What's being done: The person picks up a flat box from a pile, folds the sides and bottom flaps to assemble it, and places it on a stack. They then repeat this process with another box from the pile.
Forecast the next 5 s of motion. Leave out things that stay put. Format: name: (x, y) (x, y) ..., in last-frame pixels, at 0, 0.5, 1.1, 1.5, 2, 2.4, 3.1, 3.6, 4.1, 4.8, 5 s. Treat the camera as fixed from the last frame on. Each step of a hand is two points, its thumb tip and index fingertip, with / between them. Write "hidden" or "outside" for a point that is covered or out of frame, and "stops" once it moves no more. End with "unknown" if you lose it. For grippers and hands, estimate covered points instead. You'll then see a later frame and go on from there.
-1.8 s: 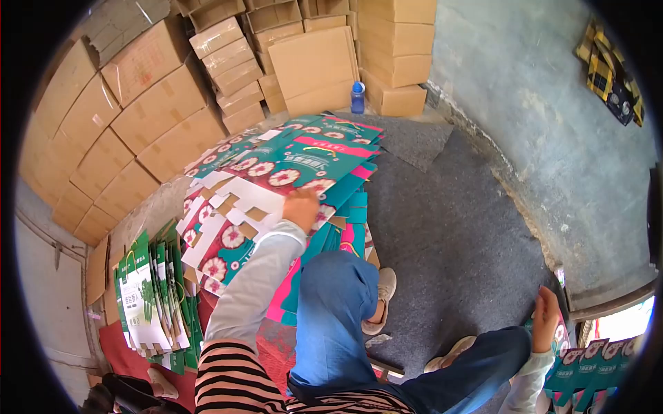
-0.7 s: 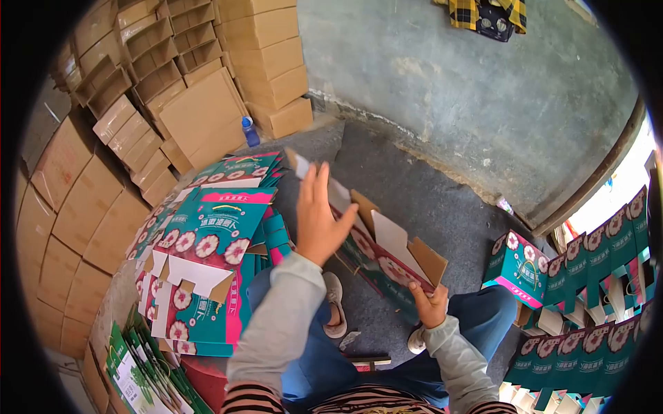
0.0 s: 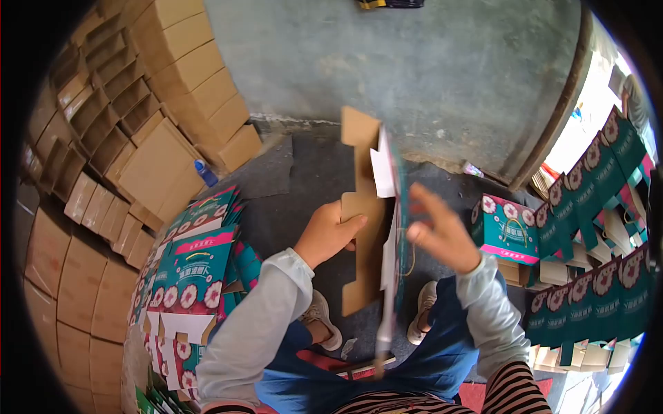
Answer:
teal and pink printed gift box: (379, 228) (368, 260) (359, 255) (363, 257) (366, 261) (359, 266) (364, 264) (365, 263) (367, 263) (375, 254) (377, 252)
left hand: (365, 218)/(365, 213) (343, 238)/(343, 234) (332, 285)/(323, 249) (349, 282)/(342, 249) (354, 287)/(345, 255) (359, 288)/(349, 255) (362, 294)/(351, 276) (378, 318)/(375, 296) (402, 313)/(387, 299) (376, 300)/(363, 282) (368, 292)/(349, 276)
right hand: (411, 227)/(420, 187) (388, 262)/(387, 247) (381, 226)/(384, 221) (381, 225)/(380, 213) (367, 206)/(366, 202) (375, 314)/(385, 301) (379, 308)/(381, 291) (368, 187)/(373, 188) (370, 223)/(374, 204) (428, 218)/(433, 218) (426, 228)/(423, 214)

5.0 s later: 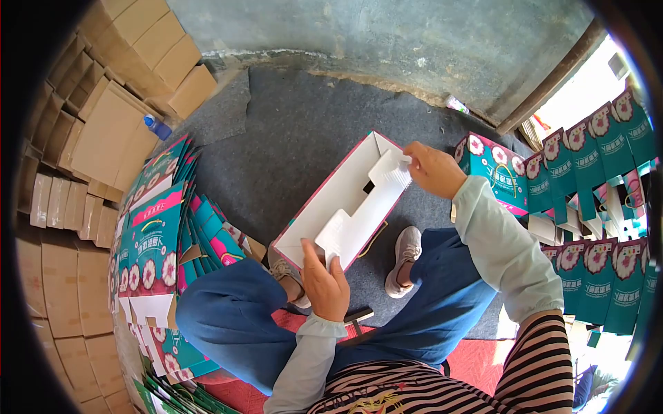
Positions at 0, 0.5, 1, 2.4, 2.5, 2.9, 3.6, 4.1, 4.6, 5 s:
teal and pink printed gift box: (345, 205) (350, 206) (353, 208) (329, 179) (327, 187) (349, 212) stops
left hand: (336, 259)/(311, 239) (359, 262)/(339, 237) (358, 262)/(342, 238) (265, 254)/(271, 242) (268, 256)/(274, 245) (289, 252)/(281, 241) (277, 217)/(260, 213) (273, 209)/(265, 211) (305, 235)/(296, 228) (294, 239)/(291, 229)
right hand: (409, 173)/(404, 154) (396, 216)/(370, 186) (396, 218)/(375, 193) (407, 148)/(398, 153) (407, 164)/(398, 166) (404, 181)/(396, 178) (388, 174)/(392, 161) (386, 145)/(385, 166) (385, 151)/(390, 156) (378, 172)/(389, 156)

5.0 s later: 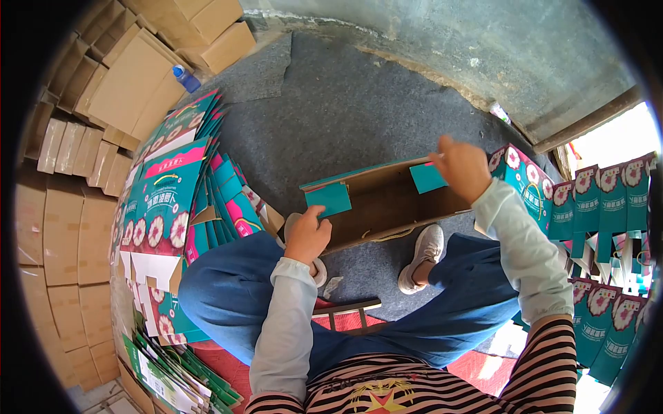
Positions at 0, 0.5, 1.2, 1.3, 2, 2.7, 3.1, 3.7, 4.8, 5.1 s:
left hand: (324, 220)/(321, 208) (325, 223)/(322, 213) (326, 226)/(323, 216) (326, 225)/(322, 215) (324, 223)/(320, 215) (308, 226)/(304, 218) (337, 227)/(325, 218) (335, 228)/(320, 222) (334, 228)/(317, 221) (330, 224)/(307, 221)
right hand: (428, 168)/(441, 153) (340, 183)/(342, 185) (344, 183)/(343, 179) (346, 183)/(346, 181) (409, 170)/(418, 164) (406, 203)/(398, 168) (403, 202)/(398, 169) (411, 183)/(410, 160) (433, 213)/(449, 183) (434, 210)/(443, 191)

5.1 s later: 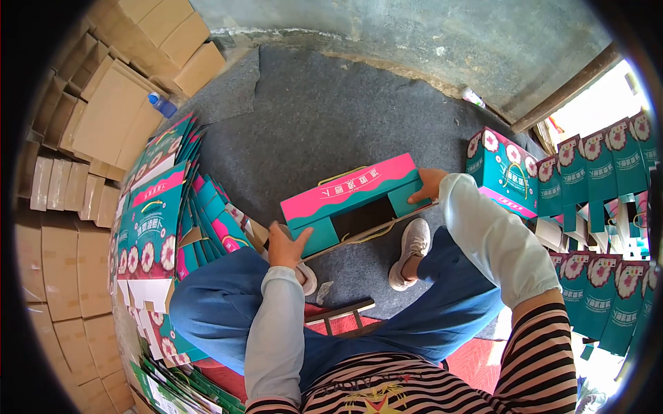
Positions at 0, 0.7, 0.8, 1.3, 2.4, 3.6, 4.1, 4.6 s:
teal and pink printed gift box: (354, 206) (466, 139) (493, 147) (522, 165) stops
teal and pink printed gift box: (148, 236) (148, 236) (148, 236) (148, 236) (149, 242) (167, 179) (274, 158) (312, 194)
left hand: (308, 231)/(287, 231) (423, 175)/(406, 157) (452, 174)/(440, 153) (489, 182)/(490, 166) (169, 284)/(148, 276) (185, 382)/(157, 365) (102, 254)/(71, 241) (150, 299)/(174, 256)
right hand: (409, 204)/(417, 184) (507, 181)/(518, 173) (522, 193)/(532, 190) (539, 211)/(541, 209) (417, 222)/(408, 210) (183, 242)/(178, 228) (337, 188)/(333, 168) (406, 145)/(396, 128)

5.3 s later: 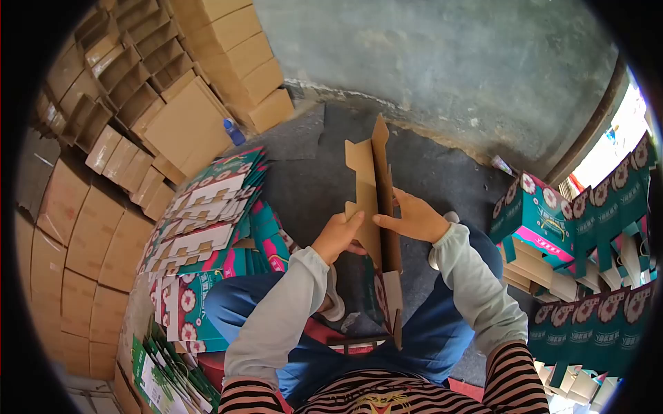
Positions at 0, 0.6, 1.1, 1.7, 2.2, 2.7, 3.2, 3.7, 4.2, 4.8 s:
teal and pink printed gift box: (377, 228) (384, 227) (376, 211) (374, 211) (391, 204) (384, 211) (386, 222) (390, 210) (393, 215) (389, 220)
left hand: (362, 210)/(367, 218) (361, 207)/(357, 201) (290, 164)/(259, 148) (338, 224)/(331, 194) (366, 208)/(360, 184) (363, 219)/(360, 189) (366, 223)/(361, 193) (379, 224)/(367, 207) (386, 251)/(382, 232) (404, 266)/(395, 247)
right hand: (379, 215)/(392, 191) (405, 171)/(415, 139) (402, 194)/(408, 190) (397, 195)/(399, 200) (411, 181)/(412, 187) (394, 195)/(407, 178) (401, 298)/(380, 283) (393, 251)/(395, 220) (400, 146)/(402, 152) (398, 181)/(411, 164)

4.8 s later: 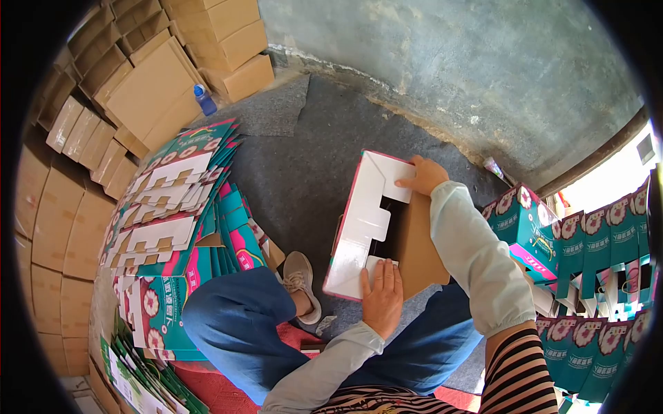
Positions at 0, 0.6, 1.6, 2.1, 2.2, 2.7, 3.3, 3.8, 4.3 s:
teal and pink printed gift box: (383, 228) (373, 213) (377, 219) (376, 222) (375, 220) (375, 184) (372, 226) (375, 242) (379, 241)
left hand: (401, 289)/(393, 267) (358, 248)/(341, 230) (374, 262)/(362, 238) (293, 227)/(289, 227) (284, 221)/(300, 235) (309, 231)/(312, 215) (298, 249)/(313, 245) (325, 251)/(315, 243) (334, 258)/(324, 257)
right hand: (400, 184)/(414, 164) (441, 194)/(449, 196) (412, 246)/(405, 213) (446, 177)/(440, 182) (445, 173)/(433, 185) (463, 171)/(444, 178) (431, 206)/(424, 213) (426, 217)/(423, 218) (432, 232)/(427, 224)

